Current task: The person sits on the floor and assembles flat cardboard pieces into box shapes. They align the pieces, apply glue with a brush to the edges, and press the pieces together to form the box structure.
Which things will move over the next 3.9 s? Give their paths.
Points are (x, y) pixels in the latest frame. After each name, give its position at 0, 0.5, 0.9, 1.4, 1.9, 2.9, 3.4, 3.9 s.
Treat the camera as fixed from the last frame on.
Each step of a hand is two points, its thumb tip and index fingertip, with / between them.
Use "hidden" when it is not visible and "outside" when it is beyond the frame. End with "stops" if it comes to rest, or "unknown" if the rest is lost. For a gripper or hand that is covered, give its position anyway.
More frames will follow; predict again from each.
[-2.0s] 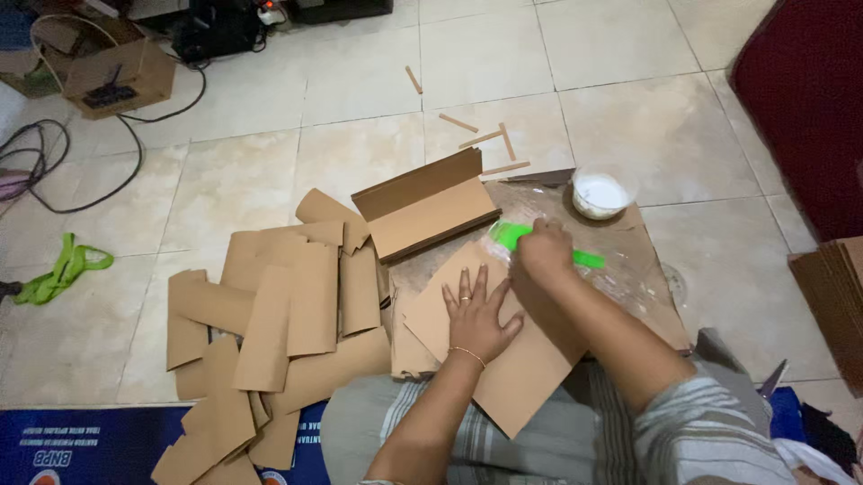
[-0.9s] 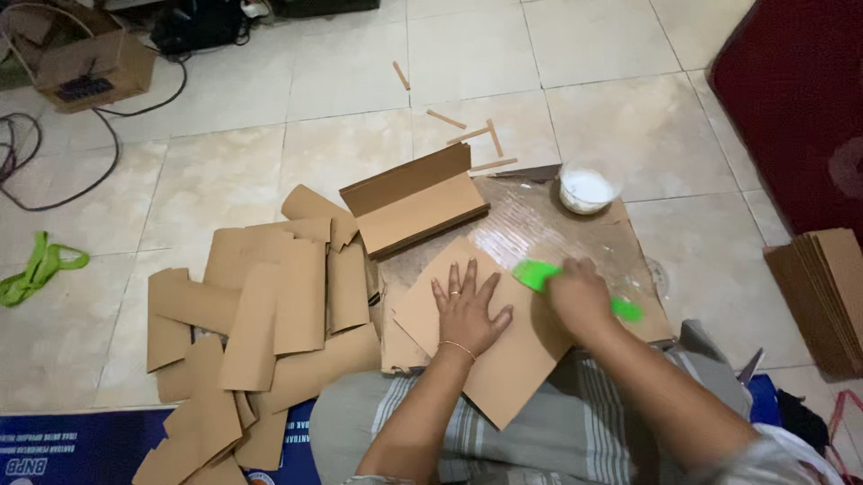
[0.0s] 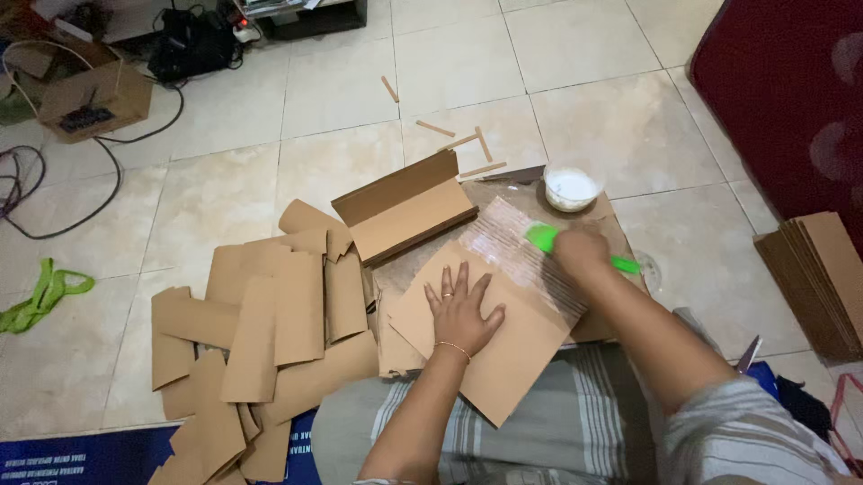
green glue brush: (577, 249) (639, 320) (644, 211) (593, 188) (586, 187) stops
brown cardboard sheet: (483, 334) (483, 334) (483, 334) (483, 334) (476, 316) (456, 328) (472, 326) (467, 331)
left hand: (501, 308)/(487, 274) (499, 308)/(485, 274) (500, 306)/(485, 274) (492, 303)/(482, 290) (425, 347)/(393, 333) (495, 362)/(427, 294) (443, 269)/(426, 246) (437, 269)/(421, 253)
right hand: (564, 243)/(566, 245) (612, 316)/(613, 315) (628, 212)/(626, 196) (576, 189)/(578, 177) (466, 371)/(472, 357) (471, 318)/(458, 288) (530, 390)/(499, 363) (445, 319)/(438, 285)

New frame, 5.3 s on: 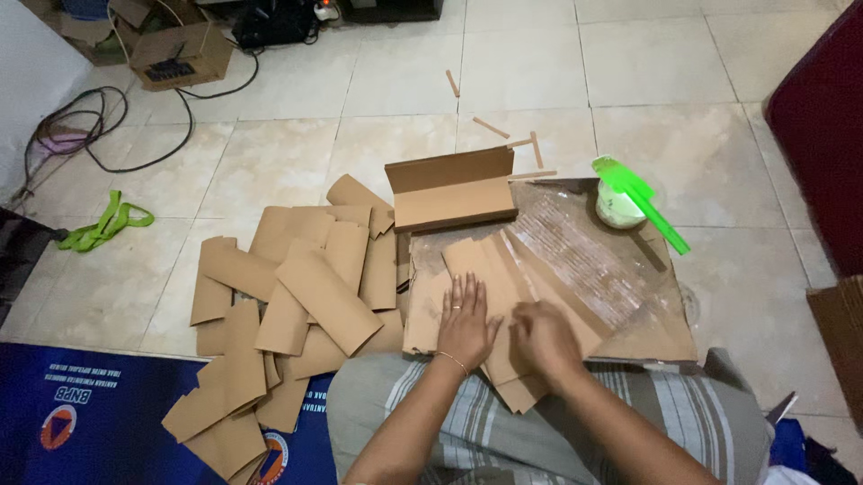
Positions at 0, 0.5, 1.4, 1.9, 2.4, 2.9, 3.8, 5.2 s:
brown cardboard sheet: (496, 307) (495, 299) (512, 308) (507, 298) (371, 290) stops
brown cardboard sheet: hidden hidden hidden hidden (514, 313) (498, 306) (506, 308) (370, 295)
left hand: (502, 316)/(480, 275) (522, 364)/(487, 273) (484, 251)/(478, 239) (528, 347)/(529, 323) (476, 325)/(451, 290) (519, 351)/(474, 268) (490, 253)/(486, 237) (502, 320)/(481, 280)
right hand: (519, 322)/(520, 311) (513, 319)/(501, 281) (482, 326)/(485, 279) (533, 364)/(535, 340) (502, 341)/(495, 318) (523, 290)/(519, 262) (538, 361)/(527, 332) (516, 329)/(517, 313)

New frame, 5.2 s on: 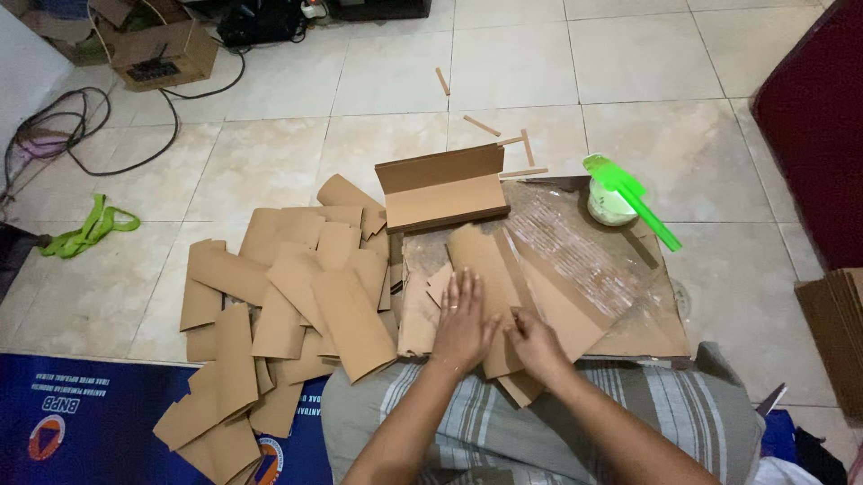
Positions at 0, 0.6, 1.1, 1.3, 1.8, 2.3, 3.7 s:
brown cardboard sheet: (491, 299) (493, 303) (509, 309) (504, 311) (523, 308) (353, 315) (323, 308)
left hand: (496, 318)/(474, 278) (515, 356)/(485, 266) (492, 248)/(489, 228) (491, 248)/(491, 229) (480, 249)/(491, 225) (445, 318)/(421, 288) (491, 249)/(490, 235)
right hand: (510, 326)/(511, 310) (510, 308)/(507, 273) (529, 383)/(521, 354) (492, 311)/(496, 277) (535, 397)/(536, 361) (498, 358)/(492, 330) (525, 359)/(520, 326)

